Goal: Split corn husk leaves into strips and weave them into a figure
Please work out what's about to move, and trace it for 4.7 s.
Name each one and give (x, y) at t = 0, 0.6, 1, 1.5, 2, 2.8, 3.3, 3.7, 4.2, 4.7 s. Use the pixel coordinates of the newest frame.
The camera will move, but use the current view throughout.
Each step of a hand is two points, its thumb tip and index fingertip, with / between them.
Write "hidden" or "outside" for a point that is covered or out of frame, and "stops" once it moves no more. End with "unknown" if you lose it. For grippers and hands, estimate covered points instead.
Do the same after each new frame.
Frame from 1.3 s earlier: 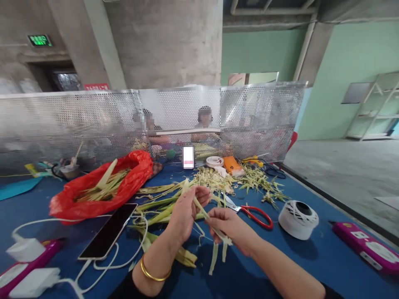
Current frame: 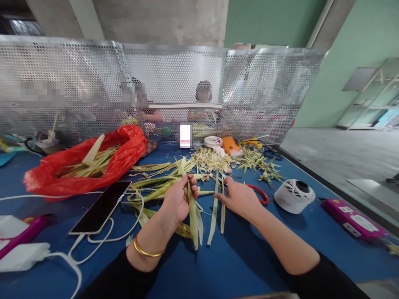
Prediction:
bundle of green corn husk strips: (193, 213) (199, 224) (211, 206) (204, 217) (203, 206) (211, 166) (220, 177) (205, 176) (198, 174) (202, 176)
left hand: (189, 176)/(191, 177) (198, 182)/(203, 180) (205, 182)/(213, 181) (204, 186)/(207, 187) (210, 196)/(211, 199) (223, 156)/(223, 160) (235, 193)/(232, 174) (210, 161)/(211, 170) (201, 163)/(204, 167) (207, 165)/(210, 173)
right hand: (217, 192)/(225, 188) (223, 194)/(222, 179) (209, 198)/(214, 196) (216, 178)/(217, 181) (209, 136)/(211, 133) (201, 196)/(201, 195) unknown

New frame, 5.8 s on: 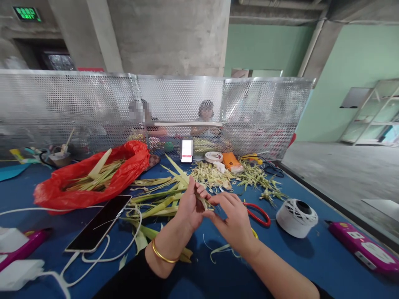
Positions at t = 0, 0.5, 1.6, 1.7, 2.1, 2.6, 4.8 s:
left hand: (191, 174)/(197, 186) (195, 176)/(197, 187) (191, 176)/(197, 183) (191, 177)/(197, 183) (191, 177)/(197, 183) (192, 176)/(197, 183) (195, 181)/(199, 188)
right hand: (205, 211)/(209, 206) (203, 213)/(208, 206) (207, 212)/(211, 219) (207, 211)/(211, 218) (204, 210)/(208, 217) (199, 219)/(206, 216) (208, 209)/(205, 199)

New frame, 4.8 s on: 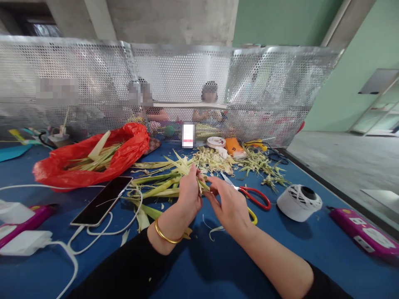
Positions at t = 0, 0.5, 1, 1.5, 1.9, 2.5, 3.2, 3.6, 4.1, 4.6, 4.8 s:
bundle of green corn husk strips: (197, 179) (195, 178) (206, 175) (198, 179) (185, 188) (179, 196) (192, 198) (195, 210) (205, 204) (215, 209) (214, 213)
left hand: (195, 164)/(199, 171) (202, 166)/(204, 174) (202, 163)/(219, 172) (197, 162)/(198, 167) (177, 152)/(180, 159) (181, 145)/(183, 151) (228, 177)/(219, 189) (239, 196)/(221, 204) (230, 175)/(235, 191) (239, 188)/(238, 196) (238, 188)/(238, 194)
right hand: (208, 191)/(205, 182) (209, 195)/(200, 194) (220, 185)/(216, 186) (209, 203)/(201, 201) (194, 234)/(187, 228) (187, 244)/(179, 244) (221, 177)/(214, 171) (224, 179)/(218, 179) (237, 169)/(234, 175) (235, 169)/(231, 176) (236, 167)/(229, 174)

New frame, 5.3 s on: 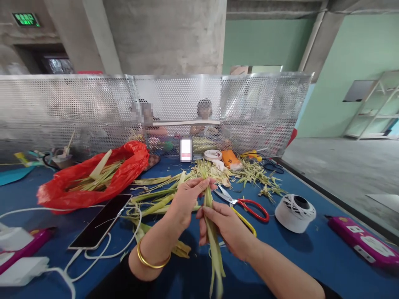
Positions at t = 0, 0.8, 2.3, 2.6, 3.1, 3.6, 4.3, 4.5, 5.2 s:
bundle of green corn husk strips: (211, 226) (189, 224) (193, 238) (194, 236) (195, 236) (206, 259) (229, 248) (210, 236) (193, 240)
left hand: (210, 180)/(213, 182) (194, 174)/(197, 174) (212, 189)/(214, 190) (213, 189)/(215, 191) (215, 192)/(217, 193) (236, 212)/(240, 216) (242, 190)/(246, 190) (226, 189)/(229, 189) (209, 194)/(212, 194)
right hand: (202, 205)/(199, 216) (224, 204)/(220, 203) outside outside outside outside (278, 207)/(316, 195) (287, 210)/(301, 187) (244, 221)/(246, 207)

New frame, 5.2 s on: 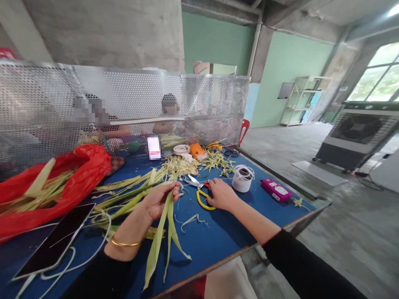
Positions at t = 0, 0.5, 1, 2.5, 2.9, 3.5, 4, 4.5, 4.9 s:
bundle of green corn husk strips: (166, 224) (168, 228) (168, 229) (153, 220) (155, 220) (161, 222) (163, 221) (159, 220) (154, 232)
red and yellow handled scissors: (202, 187) (211, 195) (227, 207) (191, 181) stops
left hand: (178, 184)/(180, 183) (177, 187)/(179, 186) (177, 187)/(178, 186) (167, 185)/(170, 187) (168, 185)/(173, 183) (181, 188)/(179, 194) (180, 190)/(181, 191) (172, 186)/(171, 185) (180, 201)/(180, 201)
right hand: (209, 199)/(210, 189) (222, 206)/(211, 190) (229, 212)/(226, 210) (160, 198)/(163, 195) (172, 183)/(175, 187) (171, 185)/(175, 189) (173, 182)/(176, 187) (179, 181)/(181, 187) (178, 190)/(177, 195)

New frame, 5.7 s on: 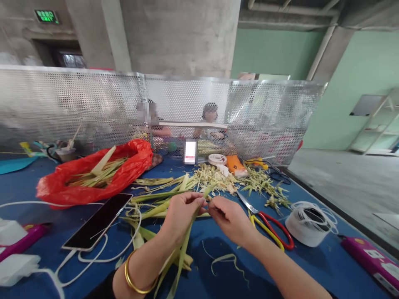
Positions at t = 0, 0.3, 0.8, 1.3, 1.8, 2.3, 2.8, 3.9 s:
bundle of green corn husk strips: (186, 234) (186, 237) (186, 245) (194, 230) (185, 227) (184, 237) (192, 252) (185, 248)
left hand: (206, 198)/(206, 195) (207, 200)/(209, 200) (214, 223)/(217, 226) (216, 212)/(213, 204) (206, 200)/(205, 197) (208, 204)/(208, 203) (226, 241)/(226, 241) (211, 206)/(212, 205)
right hand: (211, 210)/(215, 219) (212, 203)/(211, 211) (217, 206)/(218, 214) (208, 215)/(210, 221) (210, 210)/(214, 217) (209, 215)/(211, 225) (217, 210)/(224, 217) (210, 209)/(212, 219)

